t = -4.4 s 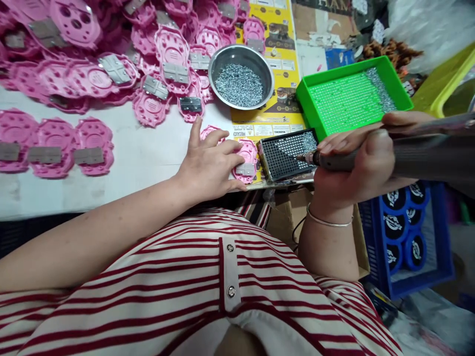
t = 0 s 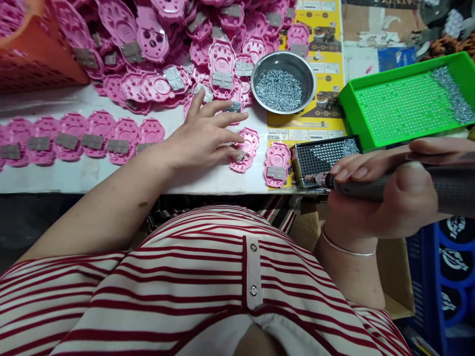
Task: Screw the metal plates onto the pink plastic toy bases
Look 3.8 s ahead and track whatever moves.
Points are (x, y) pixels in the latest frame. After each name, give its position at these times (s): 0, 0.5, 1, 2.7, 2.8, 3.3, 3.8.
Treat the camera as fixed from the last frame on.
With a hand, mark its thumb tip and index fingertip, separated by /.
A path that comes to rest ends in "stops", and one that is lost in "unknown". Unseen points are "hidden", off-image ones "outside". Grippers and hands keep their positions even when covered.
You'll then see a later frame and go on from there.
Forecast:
dark grey electric screwdriver: (405, 186) (400, 185) (435, 180) (385, 151) (375, 145) (360, 137) (354, 130)
pink toy base with metal plate: (243, 149) (246, 148) (250, 155) (255, 158) stops
left hand: (235, 153)/(240, 146) (239, 156)/(245, 151) (252, 161)/(253, 160) (258, 164)/(258, 163) stops
right hand: (412, 160)/(378, 178) (398, 163)/(403, 160) outside (389, 112)/(378, 101) (346, 127)/(361, 105) (318, 129)/(312, 147) (304, 126)/(311, 104)

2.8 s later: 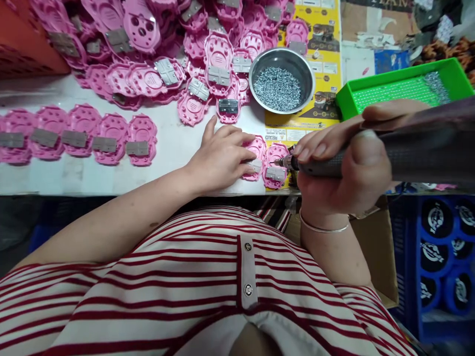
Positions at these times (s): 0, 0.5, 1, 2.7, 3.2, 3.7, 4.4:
dark grey electric screwdriver: (382, 154) (364, 144) (360, 137) (365, 147) (364, 148) (364, 149) (363, 134)
right hand: (353, 135)/(368, 112) (322, 134)/(313, 151) (307, 131)/(314, 107) (304, 133)/(305, 114) unknown

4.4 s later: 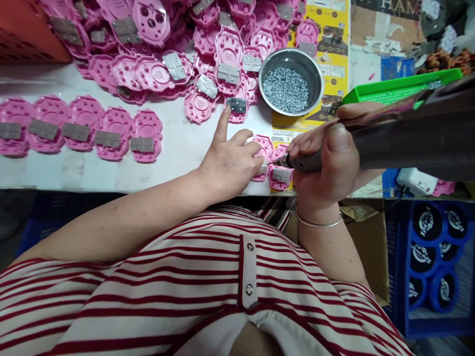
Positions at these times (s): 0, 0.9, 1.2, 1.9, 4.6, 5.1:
dark grey electric screwdriver: (382, 144) (409, 146) (418, 146) (455, 139) hidden hidden

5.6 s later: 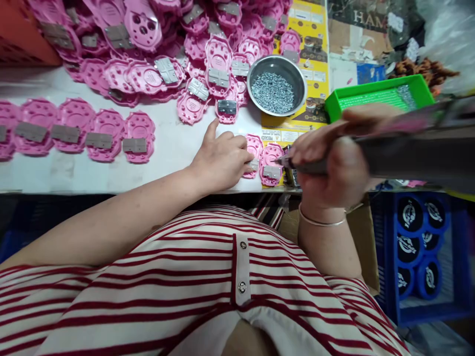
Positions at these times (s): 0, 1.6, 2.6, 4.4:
dark grey electric screwdriver: hidden (361, 185) (324, 149) (427, 167)
left hand: (250, 162)/(248, 165) (261, 179)/(259, 182) (254, 169)/(252, 159) (258, 180)/(250, 160)

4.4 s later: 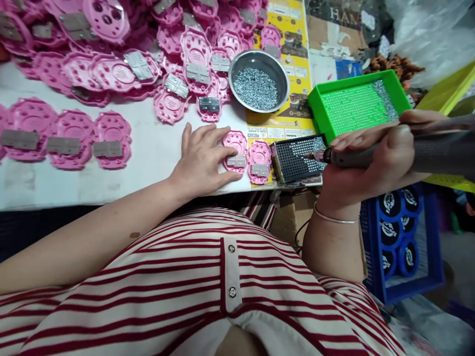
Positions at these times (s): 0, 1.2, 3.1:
dark grey electric screwdriver: (405, 154) (354, 186) (309, 84)
left hand: (246, 177)/(237, 157) (259, 180)/(254, 177) (240, 172)/(236, 152)

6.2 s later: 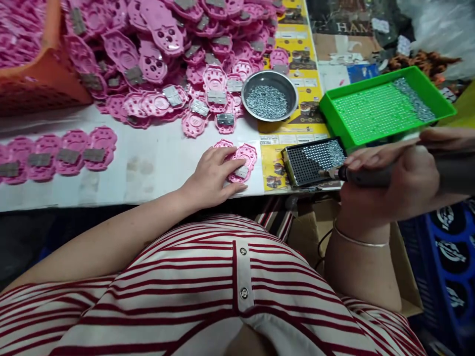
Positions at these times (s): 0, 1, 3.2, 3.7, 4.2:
dark grey electric screwdriver: (412, 173) (405, 161) hidden hidden (376, 178)
pink toy base with metal plate: (242, 163) (266, 161) (266, 159) (266, 159) (263, 162)
pink toy base with metal plate: (223, 153) (248, 156) (241, 159) (241, 159) (242, 154)
left hand: (244, 184)/(244, 161) (273, 183)/(272, 154) (285, 176)/(279, 190) (279, 172)/(279, 184) (258, 176)/(255, 177)
right hand: (407, 135)/(412, 137) (435, 122)/(439, 122) unknown

